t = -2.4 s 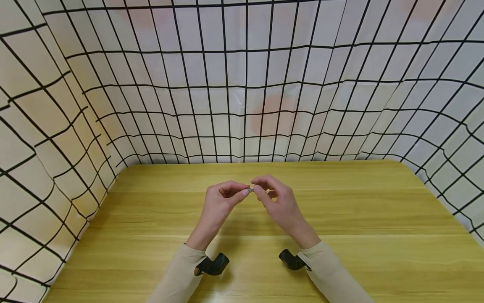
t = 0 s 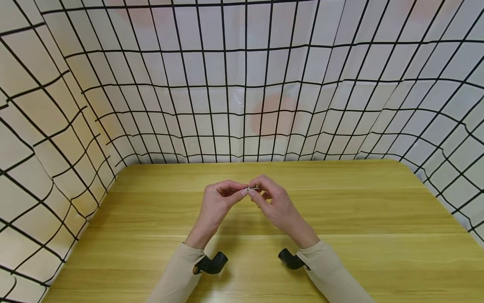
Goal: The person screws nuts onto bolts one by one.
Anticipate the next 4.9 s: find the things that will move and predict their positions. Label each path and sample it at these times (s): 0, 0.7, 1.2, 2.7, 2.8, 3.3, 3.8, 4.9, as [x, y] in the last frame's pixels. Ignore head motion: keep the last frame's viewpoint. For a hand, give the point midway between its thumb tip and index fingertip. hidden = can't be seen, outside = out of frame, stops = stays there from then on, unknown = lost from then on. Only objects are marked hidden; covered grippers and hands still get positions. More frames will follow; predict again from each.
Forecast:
small metal bolt with nut: [250, 189] [249, 187] [248, 186] [250, 194] [250, 195] [251, 198] [252, 203] [253, 208]
left hand: [257, 188] [254, 186] [253, 185] [255, 193] [256, 194] [258, 196] [258, 201] [259, 208]
right hand: [257, 191] [261, 188] [262, 188] [263, 195] [264, 195] [265, 199] [266, 203] [266, 207]

